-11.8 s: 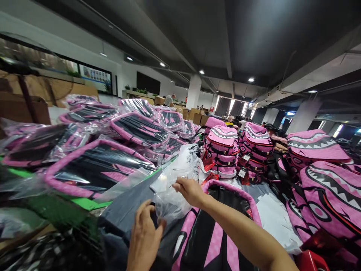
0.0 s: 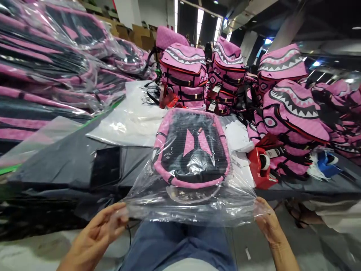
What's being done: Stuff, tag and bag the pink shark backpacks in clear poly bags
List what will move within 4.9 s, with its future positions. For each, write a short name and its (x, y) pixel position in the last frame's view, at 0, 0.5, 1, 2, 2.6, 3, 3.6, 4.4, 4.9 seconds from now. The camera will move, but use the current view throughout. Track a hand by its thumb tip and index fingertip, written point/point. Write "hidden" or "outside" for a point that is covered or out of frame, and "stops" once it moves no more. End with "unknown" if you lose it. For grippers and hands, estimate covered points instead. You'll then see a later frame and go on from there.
clear poly bag: (192, 166) (189, 160) (190, 161) (192, 158) (190, 154) (189, 153) (188, 156) stops
strip of clear tape: hidden hidden hidden hidden (271, 175) (276, 195) (211, 171) hidden hidden
left hand: (123, 222)/(121, 209) (121, 191)/(132, 194) (199, 196)/(192, 185) (200, 178)/(190, 185) unknown
right hand: (258, 209)/(257, 202) (256, 181)/(250, 184) (258, 180)/(253, 183) (250, 176)/(247, 181) (269, 172)/(269, 179) (275, 185)/(276, 196) (210, 185)/(220, 178) (205, 187)/(214, 178) (281, 175)/(281, 182)

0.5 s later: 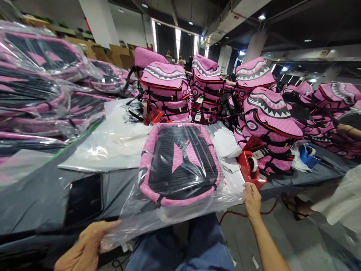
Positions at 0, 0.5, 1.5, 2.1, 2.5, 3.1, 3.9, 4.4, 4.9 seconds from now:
clear poly bag: (178, 175) (179, 175) (181, 172) (179, 169) (177, 167) (175, 171) (180, 170) stops
strip of clear tape: hidden hidden hidden (260, 174) (266, 194) (200, 183) hidden hidden hidden
left hand: (104, 224)/(117, 224) (191, 211)/(183, 201) (190, 192)/(181, 201) unknown
right hand: (246, 183)/(242, 187) (248, 183)/(245, 186) (241, 180)/(239, 185) (257, 172)/(259, 179) (264, 184)/(267, 195) (200, 197)/(210, 188) (197, 200)/(205, 188) (267, 174)/(269, 180) (263, 175)/(265, 182)

